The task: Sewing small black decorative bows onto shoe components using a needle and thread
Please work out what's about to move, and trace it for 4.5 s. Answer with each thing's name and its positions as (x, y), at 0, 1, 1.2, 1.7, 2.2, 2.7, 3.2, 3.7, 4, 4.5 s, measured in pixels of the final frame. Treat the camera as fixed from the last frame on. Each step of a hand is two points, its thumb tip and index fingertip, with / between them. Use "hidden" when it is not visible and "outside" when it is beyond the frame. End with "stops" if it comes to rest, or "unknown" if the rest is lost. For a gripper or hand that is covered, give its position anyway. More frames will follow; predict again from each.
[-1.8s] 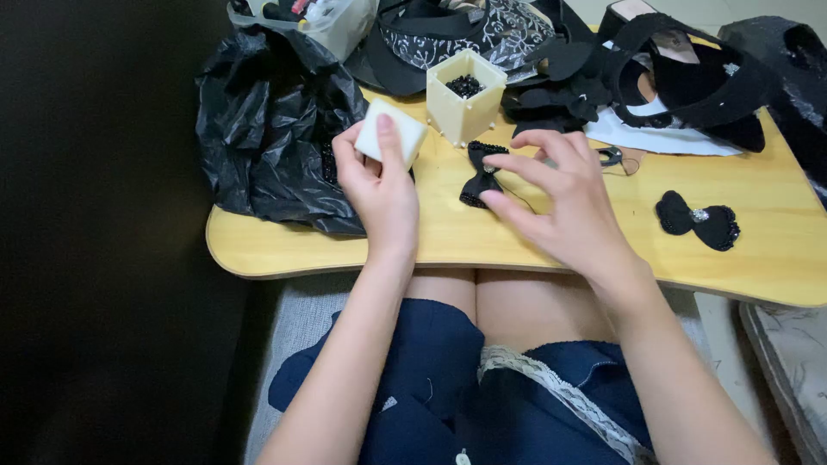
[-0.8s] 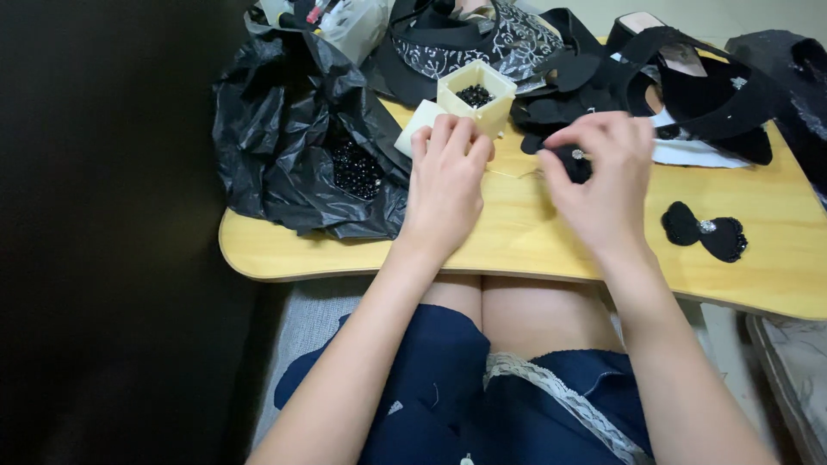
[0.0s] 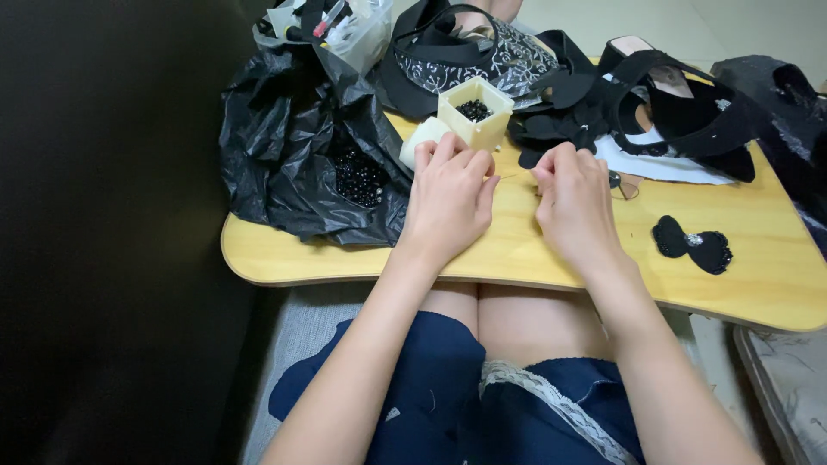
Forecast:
sewing needle with thread: (527, 180) (528, 174) (526, 155) (503, 160) (487, 153) (501, 161) stops
left hand: (498, 178)/(486, 176) (508, 192)/(492, 208) (523, 163)/(525, 202) (497, 156)/(499, 153) (481, 149)/(489, 155) (504, 159)/(498, 156) (500, 158)/(498, 150) (499, 162)/(490, 152) (494, 164)/(492, 162) (500, 162)/(493, 163)
right hand: (533, 168)/(542, 176) (533, 168)/(531, 165) (531, 153)/(525, 146) (508, 167)/(509, 162) (573, 149)/(591, 143) (507, 175)/(508, 175) (501, 177)/(505, 172) (502, 174)/(505, 171) (510, 177)/(509, 179) (504, 173)/(505, 168)

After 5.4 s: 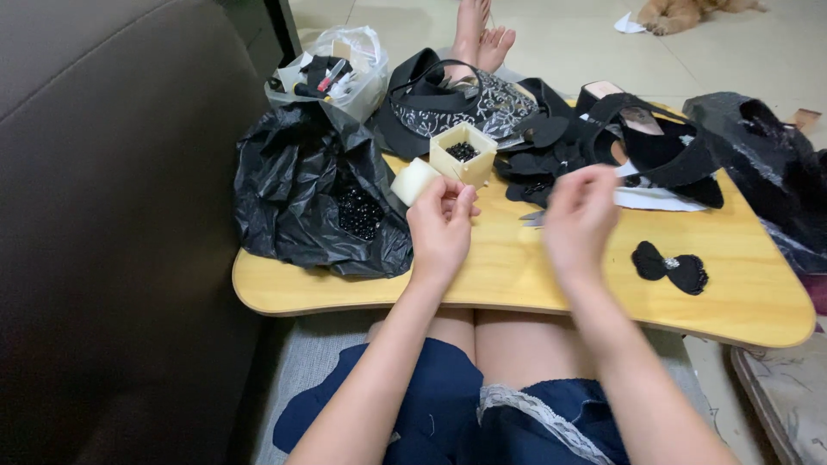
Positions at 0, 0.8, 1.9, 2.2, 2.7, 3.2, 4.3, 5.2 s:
white wax-like block: (415, 182) (415, 182) (415, 182) (415, 182) (415, 182) (415, 182) (426, 177) (442, 190)
sewing needle with thread: (473, 186) (480, 186) (479, 190) (478, 194) (471, 199) (473, 198) (513, 180) hidden
left hand: (467, 189)/(469, 196) (485, 201)/(482, 201) (475, 192)/(477, 193) (472, 193)/(478, 193) (461, 194)/(458, 180) (462, 199)/(457, 177) (455, 207)/(406, 153) (453, 212)/(429, 180)
right hand: (574, 178)/(569, 182) (480, 180)/(478, 177) (484, 194)/(482, 194) (484, 195)/(484, 203) (478, 203)/(475, 207) (476, 197)/(478, 207) (515, 182)/(520, 185) (452, 208)/(460, 187)

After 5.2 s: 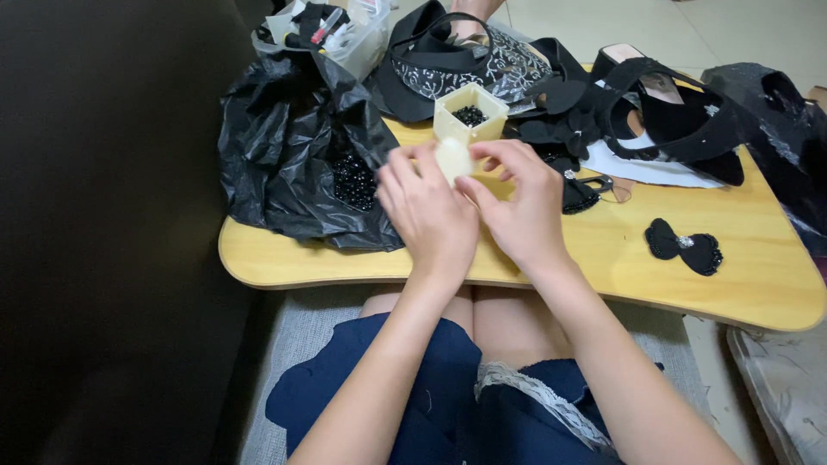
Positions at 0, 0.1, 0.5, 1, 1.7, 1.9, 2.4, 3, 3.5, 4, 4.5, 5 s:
black beaded bow with rhinestone: (572, 189) (574, 186) (579, 175) (534, 185) (495, 162) (495, 162) (535, 168) (582, 139) hidden hidden hidden hidden
left hand: (459, 185)/(434, 149) (450, 188)/(425, 146) (505, 194)/(477, 128) (510, 172)/(501, 173) (473, 155)/(478, 168) (474, 156)/(478, 168) (486, 161)/(489, 170) (441, 165)/(446, 176) (376, 170)/(377, 171) (346, 58)/(333, 46) (336, 48)/(290, 17) (303, 3)/outside
right hand: (460, 181)/(469, 158) (498, 179)/(506, 158) (554, 175)/(575, 162) (513, 186)/(532, 168) (586, 157)/(537, 163) (579, 161)/(534, 169) (557, 172)/(551, 178) (522, 172)/(524, 182) (502, 188)/(507, 200) (515, 189)/(512, 203) stops

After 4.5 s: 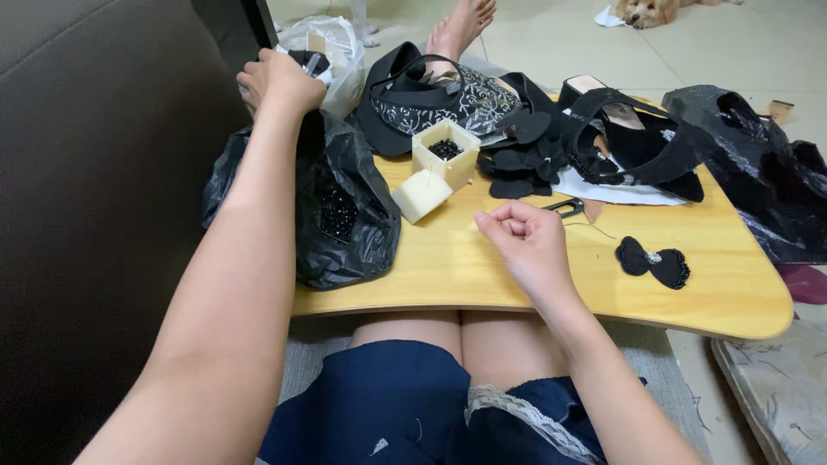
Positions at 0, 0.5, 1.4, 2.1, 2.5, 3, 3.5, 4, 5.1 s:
black thread spool with yellow core: hidden hidden hidden (471, 226) (470, 223) (465, 223) (462, 223) (490, 228) (506, 218)
left hand: (312, 90)/(268, 64) (275, 55)/(262, 33) (343, 164)/(339, 163) (474, 240)/(453, 225) (382, 257)/(408, 241) (374, 235)/(376, 234) (377, 234)/(384, 230) (461, 331)/(472, 314) (508, 359)/(517, 351)
right hand: (481, 217)/(480, 232) (483, 215)/(481, 229) (480, 213)/(484, 222) (472, 215)/(474, 208) (481, 213)/(482, 207) (475, 211)/(479, 211) (472, 214)/(476, 211) (499, 238)/(510, 224) (518, 223)/(515, 215)

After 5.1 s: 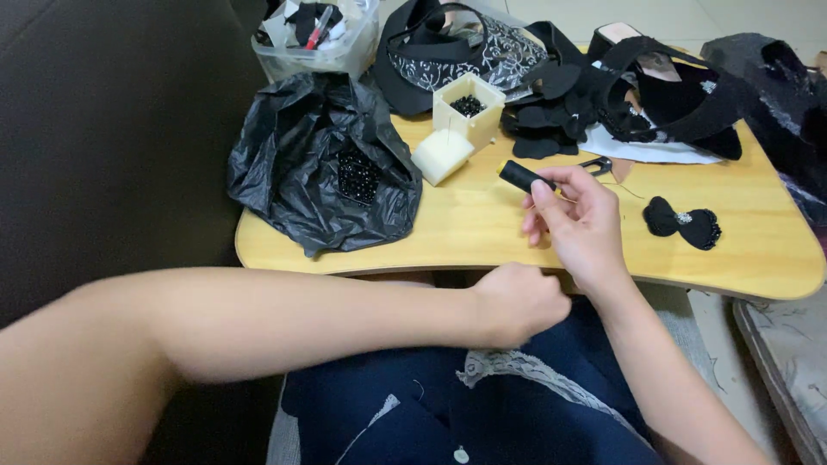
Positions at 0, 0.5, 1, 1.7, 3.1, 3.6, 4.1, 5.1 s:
black thread spool with yellow core: (525, 178) (518, 180) (520, 182) (527, 189) hidden (500, 120) (508, 123) (497, 138)
left hand: (523, 320)/(532, 313) (482, 349)/(524, 379) (476, 283)/(492, 286) (489, 273)/(506, 261) (525, 139)/(521, 151) (415, 154)/(417, 142) (459, 123)/(462, 103) (415, 144)/(433, 130)
right hand: (538, 183)/(535, 174) (529, 189)/(523, 179) (532, 186)/(527, 179) (521, 244)/(509, 205) (550, 154)/(548, 156) (491, 140)/(496, 155) (497, 141)/(497, 161) (488, 157)/(488, 174)

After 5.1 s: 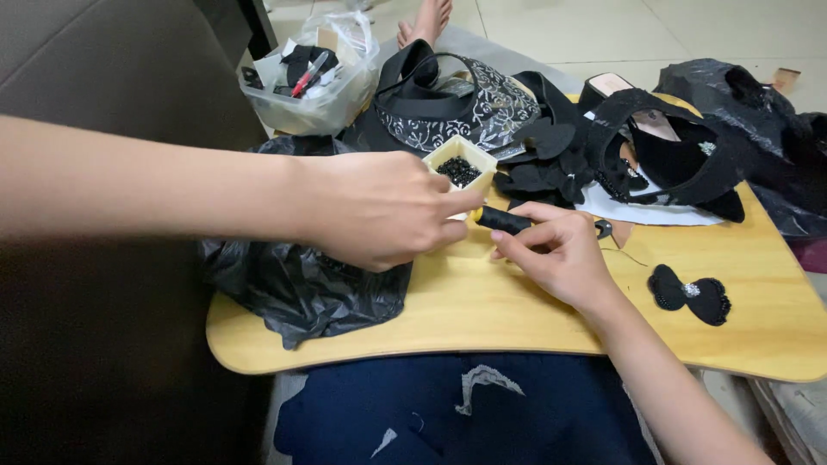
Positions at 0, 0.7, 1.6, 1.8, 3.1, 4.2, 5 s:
black thread spool with yellow core: (503, 221) (493, 234) (493, 214) (491, 210) (517, 202) (541, 203) (508, 205)
cream container of black beads: (460, 173) (460, 173) (460, 173) (460, 173) (460, 173) (456, 178) (348, 170)
left hand: (414, 235)/(433, 219) (481, 256)/(465, 235) (487, 234)/(456, 255) (487, 232)/(460, 245) (520, 212)/(530, 218) (432, 189)/(453, 156) (314, 185)/(334, 147)
right hand: (493, 241)/(494, 260) (494, 249)/(509, 282) (549, 184)/(530, 180) (504, 225)/(498, 231) (534, 202)/(532, 180) (555, 181)/(550, 182) (527, 186)/(519, 187)

